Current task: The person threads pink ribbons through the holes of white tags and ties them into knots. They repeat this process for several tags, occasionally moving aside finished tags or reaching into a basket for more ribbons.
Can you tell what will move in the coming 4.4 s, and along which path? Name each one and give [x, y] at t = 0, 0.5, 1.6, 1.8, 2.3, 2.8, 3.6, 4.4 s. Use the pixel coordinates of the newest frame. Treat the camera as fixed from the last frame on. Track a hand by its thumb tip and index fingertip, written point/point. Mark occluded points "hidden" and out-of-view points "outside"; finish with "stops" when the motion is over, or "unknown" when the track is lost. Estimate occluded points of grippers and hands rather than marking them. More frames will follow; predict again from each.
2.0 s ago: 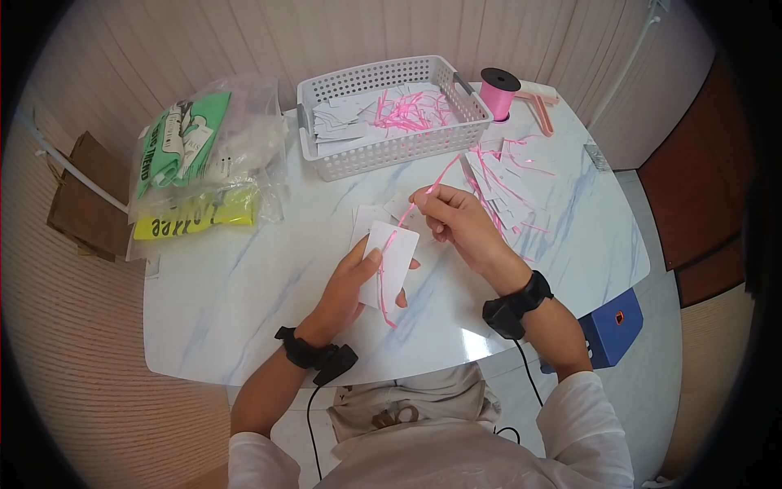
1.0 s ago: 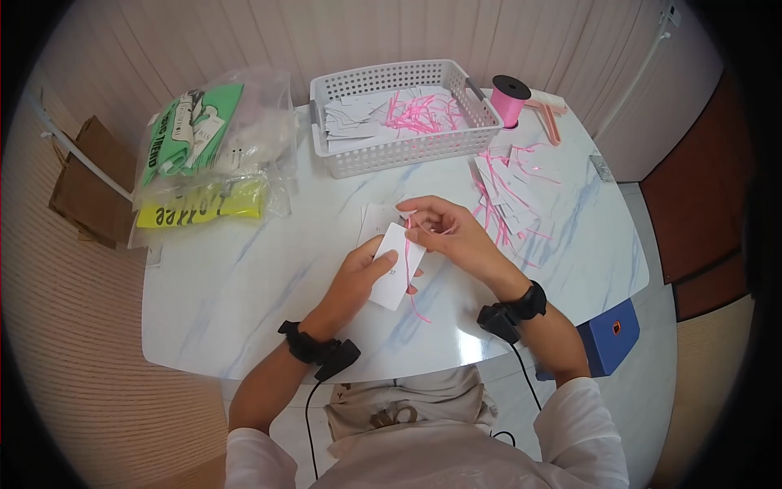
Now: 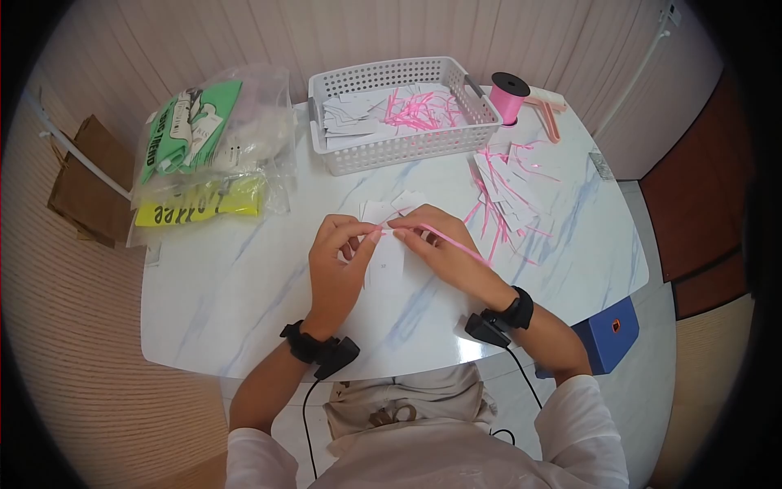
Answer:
white paper tags: [384, 268] [382, 280] [386, 286] [385, 278] [388, 280] [383, 293] [380, 288] [387, 272]
pink ribbon piece: [403, 227] [386, 215] [382, 218] [384, 218] [381, 212] [375, 218] [372, 225] [394, 244]
right hand: [402, 233]/[394, 226] [420, 228]/[413, 210] [419, 238]/[420, 232] [412, 238]/[411, 232] [418, 230]/[420, 199] [387, 253]/[376, 234] [401, 236]/[401, 242] [407, 242]/[401, 251]

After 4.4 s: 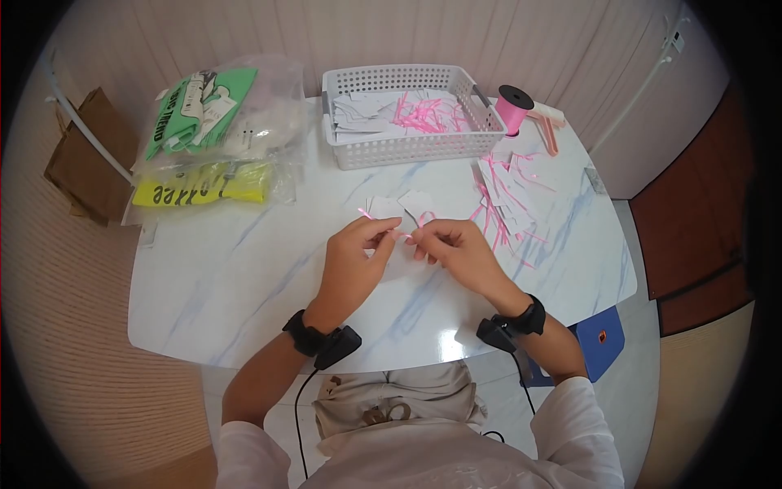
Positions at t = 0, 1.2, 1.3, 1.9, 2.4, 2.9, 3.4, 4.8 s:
pink ribbon piece: [404, 236] [425, 233] [410, 244] [403, 239] [417, 243] [410, 243] [413, 242] [439, 221]
left hand: [392, 229]/[396, 217] [405, 249]/[416, 230] [404, 245]/[411, 226] [395, 238]/[397, 216] [406, 253]/[405, 224] [395, 233]/[399, 233] [376, 221]/[379, 223] [377, 199]/[383, 203]
right hand: [417, 235]/[409, 244] [419, 257]/[409, 233] [419, 242]/[411, 217] [416, 237]/[406, 217] [419, 238]/[411, 218] [410, 242]/[407, 219] [428, 243]/[419, 226] [410, 278]/[416, 231]

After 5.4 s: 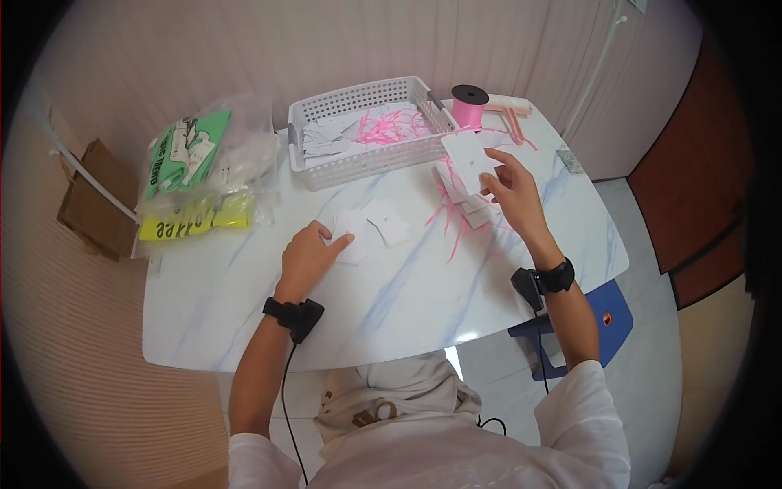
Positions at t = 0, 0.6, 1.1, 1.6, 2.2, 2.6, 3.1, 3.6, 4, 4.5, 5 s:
white paper tags: [469, 161] [462, 181] [462, 181] [462, 181] [462, 181] [462, 181] [462, 181] [462, 181] [462, 181] hidden hidden
pink ribbon piece: [492, 132] [480, 151] [480, 151] [480, 151] [480, 151] [480, 151] [480, 151] [480, 151] [480, 151] hidden hidden
white paper tag: [349, 232] [338, 234] [326, 220] [356, 220] [373, 245] [371, 245] [371, 245] [376, 249] [380, 258] [347, 254] [340, 245]
white paper tag: [389, 222] [389, 222] [397, 195] [363, 217] hidden hidden hidden hidden hidden hidden hidden
left hand: [345, 237]/[323, 241] [332, 239]/[324, 249] [324, 228]/[319, 248] [355, 234]/[356, 247] [364, 252]/[360, 269] [363, 252]/[358, 268] [363, 252]/[360, 268] [367, 257]/[362, 270] [372, 265]/[365, 275] [337, 236]/[363, 249] [326, 228]/[356, 240]
right hand: [485, 177]/[486, 153] [396, 220]/[409, 214] [403, 201]/[411, 212] [371, 227]/[372, 205] [381, 215]/[377, 217] [380, 214]/[375, 219] [381, 214]/[374, 219] [378, 220]/[378, 225] [386, 231]/[391, 236] [357, 226]/[363, 230] [358, 130]/[362, 133]

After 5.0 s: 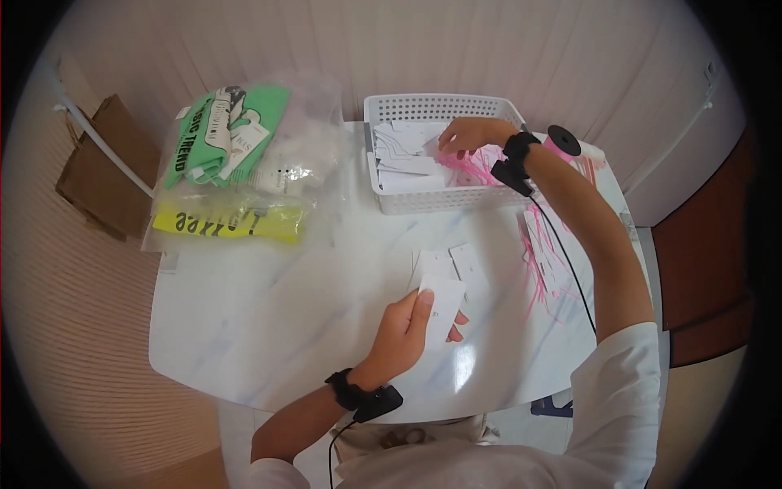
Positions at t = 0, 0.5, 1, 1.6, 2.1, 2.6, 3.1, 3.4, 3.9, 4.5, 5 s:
white paper tag: [439, 312] [436, 309] [430, 306] [454, 331] [432, 311] stops
pink ribbon piece: hidden [453, 105] [520, 166] [482, 273] [488, 291] [473, 282] [469, 282] [468, 281] [466, 281] [471, 282] [482, 295]
left hand: [427, 291]/[453, 304] [425, 288]/[453, 296] [416, 287]/[443, 267] [448, 309]/[468, 306] [422, 285]/[449, 280] [425, 284]/[452, 279] [425, 285]/[453, 283] stops
right hand: [445, 150]/[445, 152] [457, 72]/[447, 70] [554, 149]/[522, 145] [515, 276]/[476, 266] [495, 288]/[485, 283] [482, 285]/[475, 281] [478, 285]/[472, 282] [476, 284]/[470, 282] [478, 281]/[471, 280] [476, 285]/[471, 281] [472, 302]/[474, 277]

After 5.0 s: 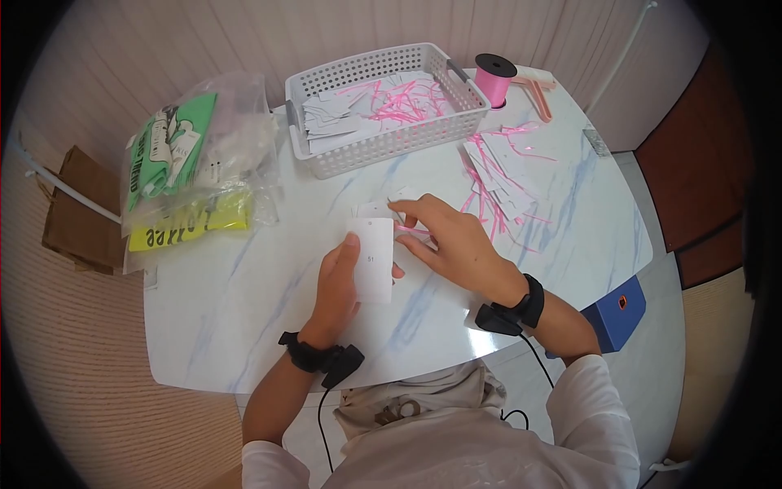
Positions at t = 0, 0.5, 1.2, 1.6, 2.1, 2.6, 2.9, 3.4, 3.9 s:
white paper tag: [371, 259] [368, 257] [372, 262] [380, 265] [387, 270] [379, 265] [386, 269] [384, 267] [397, 279]
pink ribbon piece: [414, 232] [414, 225] [413, 228] [418, 238] [415, 243] [399, 239] [409, 240] [413, 241] [416, 269]
left hand: [350, 231]/[390, 230] [347, 230]/[387, 228] [348, 232]/[390, 229] [359, 237]/[395, 243] [377, 248]/[400, 258] [369, 243]/[395, 250] [374, 245]/[399, 252] [372, 245]/[396, 248] [388, 258]/[404, 260]
right hand: [406, 242]/[399, 215] [411, 232]/[410, 222] [410, 231]/[411, 224] [406, 242]/[408, 233] [405, 249]/[412, 241] [402, 243]/[403, 236] stops

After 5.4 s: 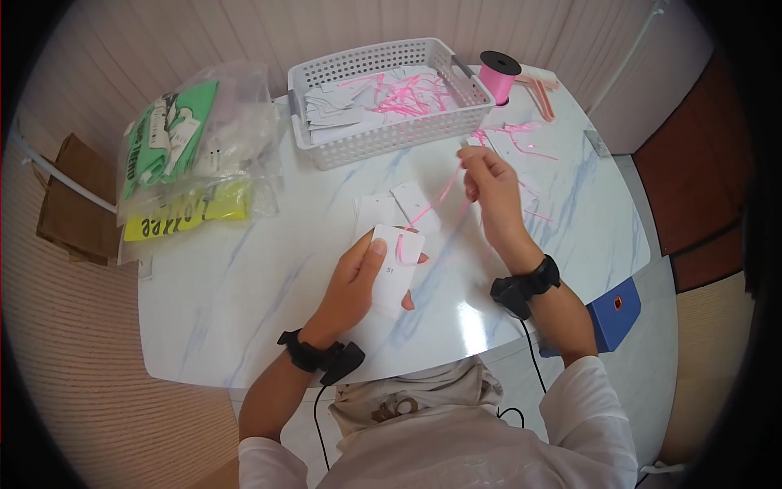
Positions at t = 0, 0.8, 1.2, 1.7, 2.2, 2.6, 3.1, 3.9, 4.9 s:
white paper tag: [393, 268] [374, 253] [389, 263] [397, 277] [401, 288] [399, 291] [422, 293] [409, 280] [404, 281]
pink ribbon piece: [428, 210] [391, 238] [407, 214] [389, 227] [388, 235] [392, 239] [399, 246] [376, 237] [365, 242]
left hand: [383, 239]/[408, 236] [355, 226]/[380, 215] [375, 236]/[396, 227] [392, 248]/[409, 244] [396, 251]/[400, 254] [395, 254]/[397, 250] [403, 262]/[405, 259] [393, 251]/[394, 248] [384, 242]/[388, 246]
right hand: [465, 150]/[455, 159] [414, 252]/[415, 246] [435, 187]/[427, 198] [408, 222]/[404, 228] [401, 240]/[397, 244] [407, 240]/[385, 232] [405, 228]/[389, 216] [423, 212]/[413, 178] [403, 254]/[393, 228]

